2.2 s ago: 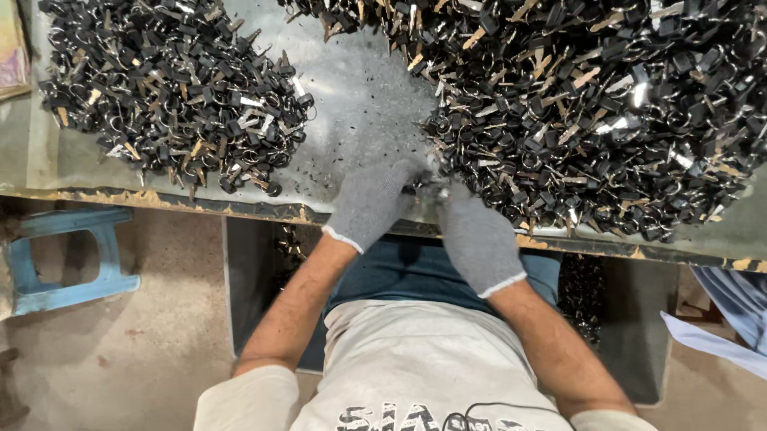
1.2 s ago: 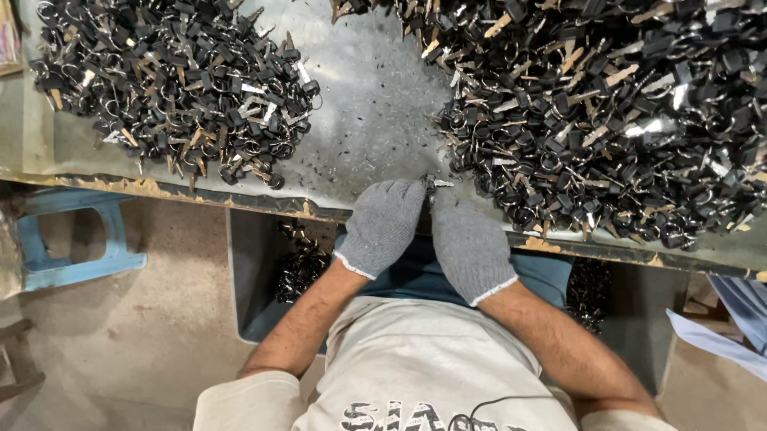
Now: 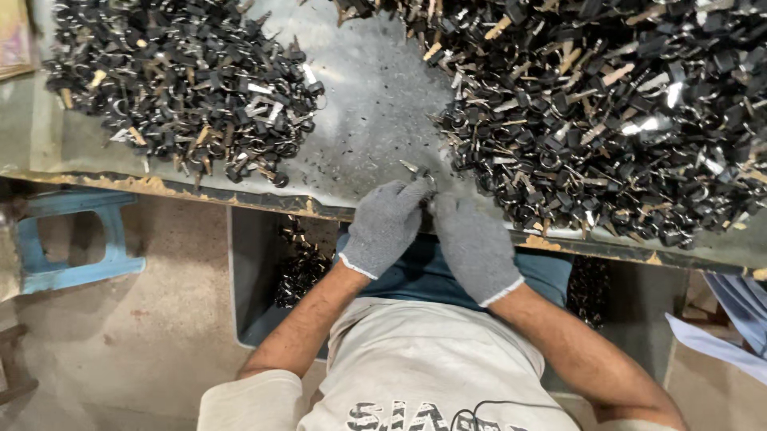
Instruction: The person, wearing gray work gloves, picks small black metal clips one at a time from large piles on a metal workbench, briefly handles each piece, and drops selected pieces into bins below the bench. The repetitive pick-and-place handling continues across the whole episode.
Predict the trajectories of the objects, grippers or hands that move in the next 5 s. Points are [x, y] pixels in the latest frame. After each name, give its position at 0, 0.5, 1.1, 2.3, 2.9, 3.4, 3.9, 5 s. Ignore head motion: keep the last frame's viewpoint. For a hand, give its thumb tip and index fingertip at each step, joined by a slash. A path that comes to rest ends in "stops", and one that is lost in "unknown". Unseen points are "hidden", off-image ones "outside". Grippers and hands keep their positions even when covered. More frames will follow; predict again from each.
black-headed keys on a ring: [421, 177] [436, 200] [433, 195] hidden hidden hidden hidden hidden
small dark-handled hand tool: [447, 203] [450, 209] [447, 202] [465, 169] [452, 176] [445, 165] [443, 169] [458, 178]
left hand: [412, 205]/[422, 185] [418, 206]/[410, 199] [411, 203]/[402, 203] [427, 120]/[421, 99] outside outside outside [440, 162]/[433, 131]
right hand: [441, 214]/[452, 201] [451, 220]/[460, 190] [449, 217]/[458, 202] [442, 167]/[453, 158] [427, 169]/[442, 151] [420, 152]/[436, 143] [415, 156]/[428, 144] [446, 187]/[457, 160]

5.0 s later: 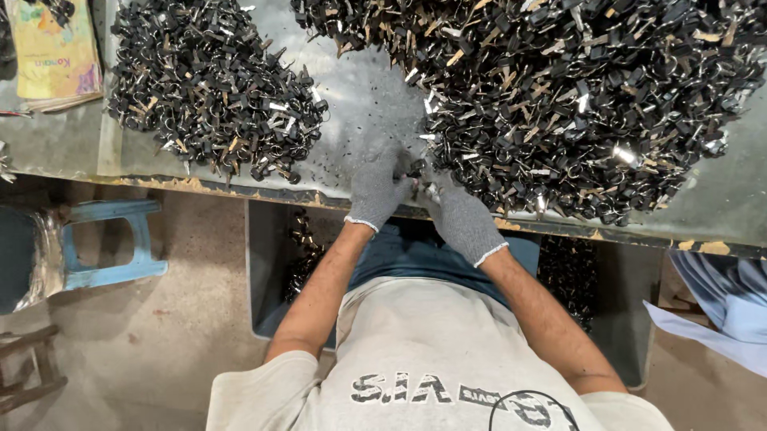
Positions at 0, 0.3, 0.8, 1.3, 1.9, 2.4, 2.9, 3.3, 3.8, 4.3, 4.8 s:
left hand: [418, 180]/[413, 157] [414, 173]/[415, 158] [410, 176]/[410, 161] [412, 174]/[413, 165] [402, 181]/[409, 167] [411, 184]/[412, 163] [407, 180]/[411, 165] [409, 181]/[411, 171] [404, 183]/[409, 162] [402, 187]/[403, 177] [405, 195]/[404, 189]
right hand: [422, 197]/[431, 178] [419, 188]/[429, 168] [422, 185]/[430, 170] [426, 182]/[433, 174] [429, 209]/[435, 197] [432, 207]/[431, 197] [415, 192]/[426, 182] [429, 194]/[436, 188] [423, 190]/[430, 185] [422, 194]/[431, 181] [417, 198]/[421, 189]

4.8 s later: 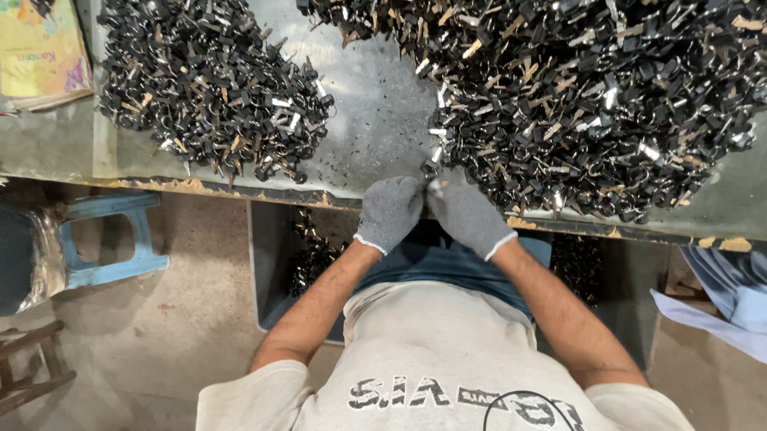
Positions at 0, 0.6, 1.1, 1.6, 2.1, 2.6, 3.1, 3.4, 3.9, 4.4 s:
left hand: [420, 195]/[419, 189] [387, 137]/[388, 135] [447, 167]/[454, 147] [418, 185]/[422, 172] [420, 186]/[422, 168] [419, 185]/[425, 173] [422, 187]/[426, 174] [428, 196]/[425, 181] [424, 182]/[418, 168] [409, 171]/[403, 167]
right hand: [431, 197]/[435, 188] [437, 197]/[449, 174] [437, 206]/[444, 179] [435, 197]/[446, 183] [449, 199]/[444, 186] [446, 198]/[448, 180] [438, 188]/[447, 179] [440, 198]/[449, 185] [442, 195]/[456, 187] [434, 190]/[446, 181]

